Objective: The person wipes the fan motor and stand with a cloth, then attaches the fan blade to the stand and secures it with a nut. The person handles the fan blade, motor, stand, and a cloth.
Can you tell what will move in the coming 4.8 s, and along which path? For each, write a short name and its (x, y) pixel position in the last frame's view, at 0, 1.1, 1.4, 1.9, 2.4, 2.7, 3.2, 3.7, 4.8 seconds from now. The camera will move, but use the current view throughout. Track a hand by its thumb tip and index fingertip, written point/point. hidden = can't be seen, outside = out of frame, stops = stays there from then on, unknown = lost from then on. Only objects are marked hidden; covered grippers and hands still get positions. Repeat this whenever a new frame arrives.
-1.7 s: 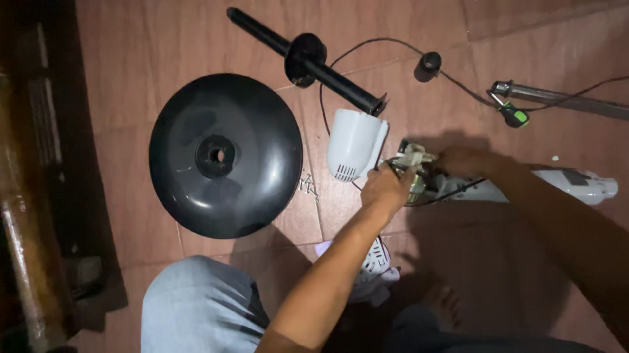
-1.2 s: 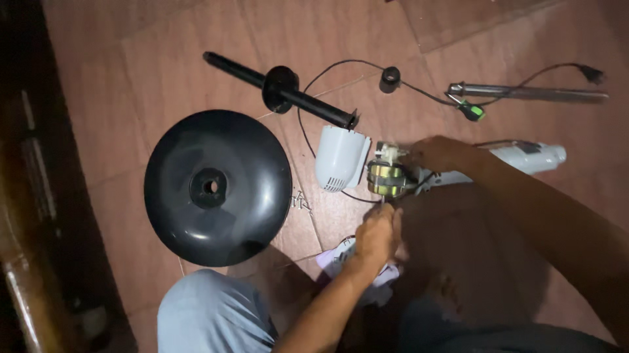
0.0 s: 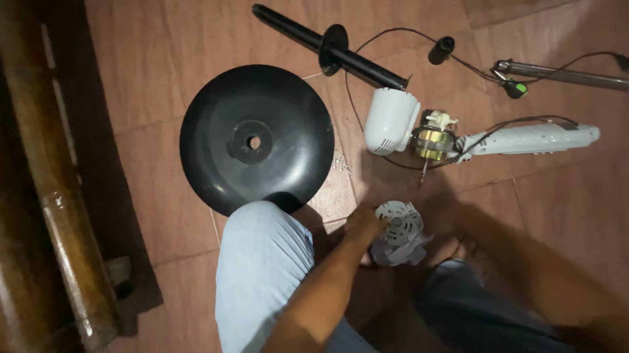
fan motor with white control neck: (435, 141) (435, 141) (435, 141) (435, 141) (440, 149) (432, 144) (427, 147) (442, 127) (576, 133)
lavender cloth: (399, 252) (584, 116) (582, 73) (444, 120) (435, 116) (427, 114) (430, 118) (457, 92) (546, 65)
round white slotted plate: (398, 223) (414, 170) (439, 159) (449, 176) (426, 164) stops
left hand: (388, 222)/(368, 212) (413, 177)/(402, 160) (408, 150)/(416, 151) (408, 168)/(407, 159) (449, 153)/(424, 140) (448, 149)/(410, 138) (445, 152)/(412, 136) (455, 143)/(414, 123) (538, 169)/(521, 101)
right hand: (409, 230)/(405, 231) outside (628, 4)/(589, 4) (448, 137)/(423, 127) (440, 140)/(430, 107) (439, 131)/(437, 103) (435, 137)/(430, 106) (459, 98)/(459, 89) (567, 62)/(559, 50)

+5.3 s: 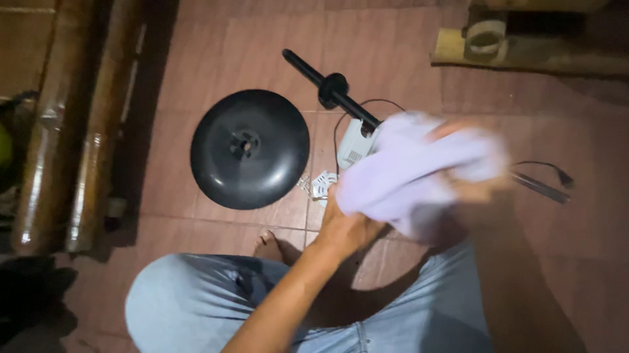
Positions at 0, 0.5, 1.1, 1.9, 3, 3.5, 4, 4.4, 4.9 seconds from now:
fan motor with white control neck: (378, 222) (379, 210) (379, 197) (367, 196) (385, 172) (404, 199) (428, 212) (433, 211) (427, 201)
lavender cloth: (413, 172) (346, 191) (369, 159) (389, 174) (434, 160) (413, 141) (480, 175) (453, 170) (484, 148)
left hand: (381, 220)/(377, 168) (379, 215)/(378, 180) (379, 219)/(359, 159) (376, 206)/(370, 164) (380, 209)/(369, 149) (382, 214)/(423, 169) (402, 218)/(404, 177) (459, 246)/(416, 176) (449, 227)/(412, 168)
right hand: (394, 181)/(392, 155) (373, 201)/(358, 170) (383, 171)/(371, 154) (404, 192)/(416, 169) (402, 187)/(410, 178) (432, 171)/(425, 170) (455, 192)/(454, 179) (447, 185)/(437, 170) (499, 167)/(506, 154)

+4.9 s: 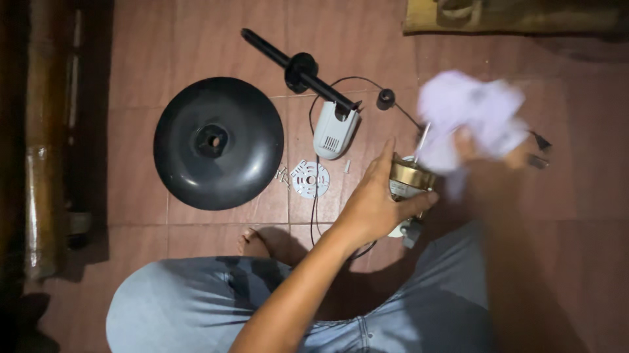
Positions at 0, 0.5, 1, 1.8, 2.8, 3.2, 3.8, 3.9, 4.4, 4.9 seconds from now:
fan motor with white control neck: (412, 184) (384, 167) (348, 161) (334, 163) (343, 164) (346, 163) (354, 164) (360, 166) (368, 160) (364, 158)
lavender cloth: (468, 116) (446, 127) (399, 178) (363, 149) (387, 179) (369, 152) (364, 132) (362, 132) (376, 194) (376, 193)
left hand: (435, 203)/(393, 143) (399, 177)/(365, 133) (350, 147)/(330, 128) (327, 145)/(313, 138) (333, 147)/(316, 141) (339, 148)/(317, 143) (339, 150)/(313, 138) (345, 152)/(324, 137) (350, 147)/(332, 138) (344, 148)/(331, 145)
right hand: (484, 135)/(490, 120) (446, 154)/(447, 149) (404, 185)/(412, 169) (361, 197)/(367, 165) (384, 197)/(391, 171) (361, 185)/(370, 159) (360, 187)/(364, 167) (359, 188)/(365, 167) (366, 194)/(378, 165) (364, 191)/(374, 166)

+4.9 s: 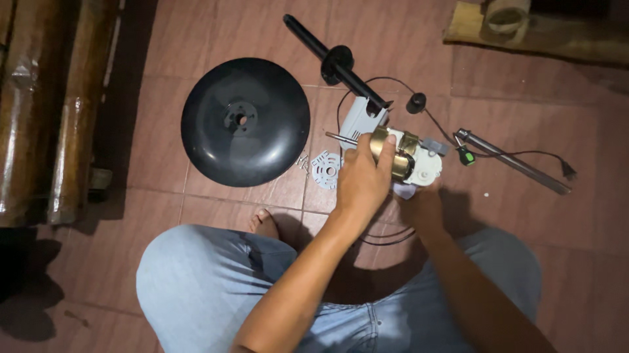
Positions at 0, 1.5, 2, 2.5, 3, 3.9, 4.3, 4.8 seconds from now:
fan motor with white control neck: (401, 155) (367, 155) (388, 160) (399, 173) (390, 184) (387, 184) (386, 179) (378, 172)
lavender cloth: (405, 190) (408, 159) (428, 146) (424, 132) (416, 140) (442, 123) (445, 151) (427, 147)
left hand: (390, 141)/(373, 138) (355, 142)/(342, 139) (391, 144)/(376, 139) (405, 192)/(400, 164) (392, 213)/(398, 188) (388, 209)/(395, 182) (389, 202)/(392, 175) (385, 186)/(378, 160)
right hand: (393, 188)/(405, 164) (387, 186)/(390, 177) (401, 185)/(397, 175) (428, 148)/(420, 136) (413, 129)/(411, 119) (443, 149)/(448, 138) (452, 146)/(460, 134) (415, 133)/(423, 119)

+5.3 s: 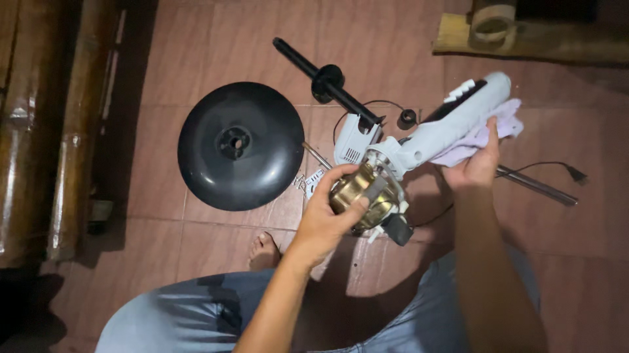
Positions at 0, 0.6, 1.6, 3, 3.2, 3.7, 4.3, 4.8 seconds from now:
fan motor with white control neck: (370, 195) (382, 195) (397, 193) (379, 192) (389, 187) (400, 185) (413, 188) (426, 187)
lavender cloth: (482, 137) (438, 176) (472, 196) (467, 205) (464, 217) (459, 220) (458, 221) (447, 184)
left hand: (367, 202)/(359, 171) (386, 209)/(381, 173) (400, 193)/(399, 166) (380, 188)/(376, 173) (394, 179)/(386, 169) (404, 169)/(401, 164) (422, 172)/(422, 172) (363, 177)/(361, 175)
right hand: (496, 118)/(476, 99) (414, 175)/(413, 156) (455, 184)/(435, 175) (502, 176)/(484, 166) (499, 202)/(484, 193) (489, 212)/(475, 204) (473, 202)/(463, 202) (424, 172)/(430, 168)

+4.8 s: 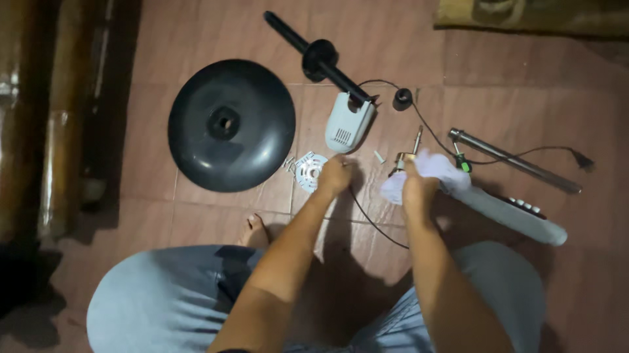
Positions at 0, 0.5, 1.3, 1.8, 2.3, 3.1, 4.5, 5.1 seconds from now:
lavender cloth: (430, 175) (398, 210) (404, 211) (396, 226) (380, 202) (360, 158) (331, 185) (331, 185)
round white slotted plate: (312, 172) (314, 182) (370, 187) (374, 184) (374, 184) (374, 184) (374, 184) hidden
black stand pole with collar: (319, 60) (319, 60) (319, 60) (319, 60) (319, 60) (319, 60) (278, 63) (222, 79)
left hand: (348, 165)/(348, 164) (317, 189)/(308, 177) (369, 195)/(364, 182) (326, 192)/(321, 191) (316, 166)/(313, 167) (312, 144)/(317, 137) (252, 146)/(258, 141) (229, 101)/(230, 93)
right hand: (407, 161)/(416, 157) (393, 233)/(395, 211) (408, 230)/(414, 217) (370, 211)/(393, 204) (365, 222)/(385, 206) (376, 176)/(386, 161) (322, 106)/(339, 97) (276, 120)/(283, 130)

